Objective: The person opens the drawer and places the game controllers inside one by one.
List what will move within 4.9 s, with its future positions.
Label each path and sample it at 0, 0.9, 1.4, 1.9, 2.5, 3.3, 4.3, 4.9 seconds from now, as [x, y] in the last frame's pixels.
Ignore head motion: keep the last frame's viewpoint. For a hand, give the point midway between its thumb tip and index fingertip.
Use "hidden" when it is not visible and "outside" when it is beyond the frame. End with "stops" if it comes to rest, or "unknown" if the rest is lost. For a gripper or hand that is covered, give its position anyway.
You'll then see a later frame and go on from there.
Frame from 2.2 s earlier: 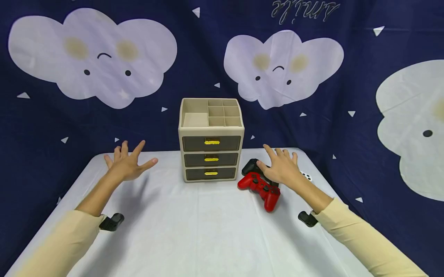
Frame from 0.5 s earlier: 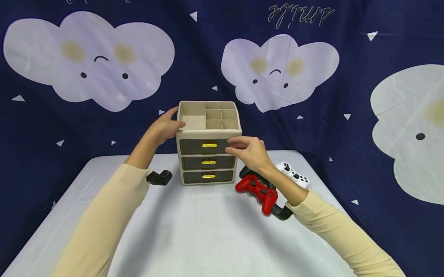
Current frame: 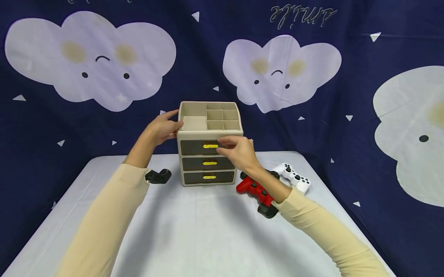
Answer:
translucent gray drawer with gold handle: [210, 147] [209, 146] [210, 146] [209, 147] [209, 146] [210, 152] [210, 156] [210, 157]
right hand: [218, 146] [212, 147] [212, 146] [213, 146] [212, 146] [214, 155] [217, 160] [216, 162]

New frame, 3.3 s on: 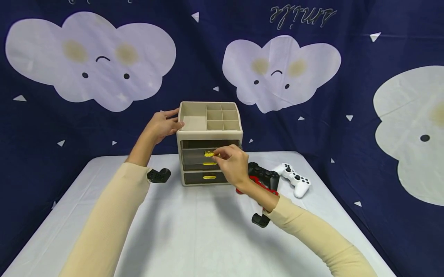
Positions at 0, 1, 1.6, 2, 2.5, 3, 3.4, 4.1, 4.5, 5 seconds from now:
translucent gray drawer with gold handle: [210, 152] [210, 156] [209, 157] [209, 163] stops
right hand: [214, 155] [217, 160] [216, 162] [216, 172] [218, 178] [218, 178] [223, 172] [258, 160] [273, 159] [290, 155]

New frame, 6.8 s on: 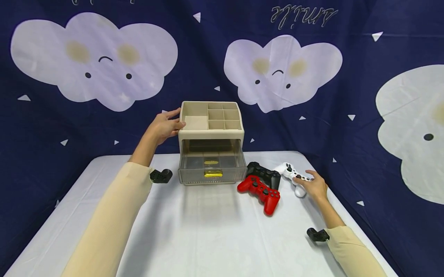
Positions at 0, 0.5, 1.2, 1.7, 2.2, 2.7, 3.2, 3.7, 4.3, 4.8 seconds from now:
white game controller: [294, 175] [294, 176] [294, 176] [294, 175] [295, 165] [295, 150] [283, 138] [256, 130] [229, 132] [217, 142]
right hand: [302, 175] [299, 179] [299, 180] [299, 180] [302, 172] [303, 156] [291, 144] [266, 136] [238, 138] [225, 145]

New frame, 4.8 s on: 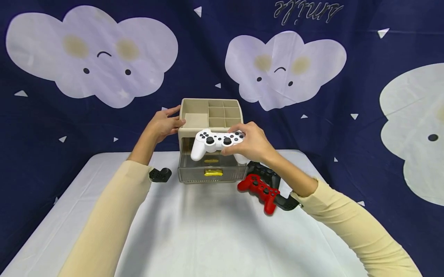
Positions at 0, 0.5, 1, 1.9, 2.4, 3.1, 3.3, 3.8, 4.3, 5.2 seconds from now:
translucent gray drawer with gold handle: [212, 164] [212, 164] [212, 164] [212, 164] [212, 164] [212, 167] [212, 166] [213, 160] [213, 155] [213, 153]
white game controller: [219, 142] [213, 149] [215, 154] [216, 160] stops
right hand: [226, 144] [220, 151] [219, 155] [220, 158] [225, 154] [237, 157] [236, 157] [237, 149] [237, 139] [235, 141]

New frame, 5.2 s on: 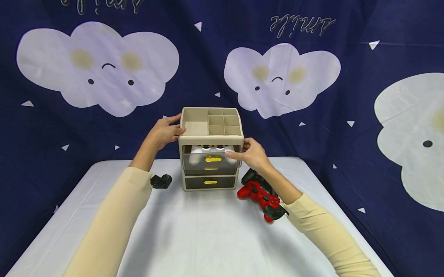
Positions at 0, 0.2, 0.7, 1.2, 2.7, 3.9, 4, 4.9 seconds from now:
right hand: [234, 148] [233, 148] [234, 146] [234, 147] [235, 162] [215, 169] stops

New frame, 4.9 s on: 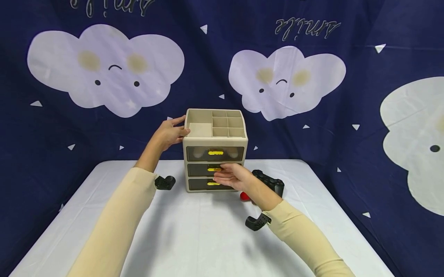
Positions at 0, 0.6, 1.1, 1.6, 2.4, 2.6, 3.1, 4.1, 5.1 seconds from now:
translucent gray drawer with gold handle: [214, 170] [213, 171] [214, 179] [215, 186] [214, 190] stops
right hand: [220, 168] [219, 169] [220, 180] [223, 191] [220, 200] [220, 201] [222, 202] [261, 178] [265, 193]

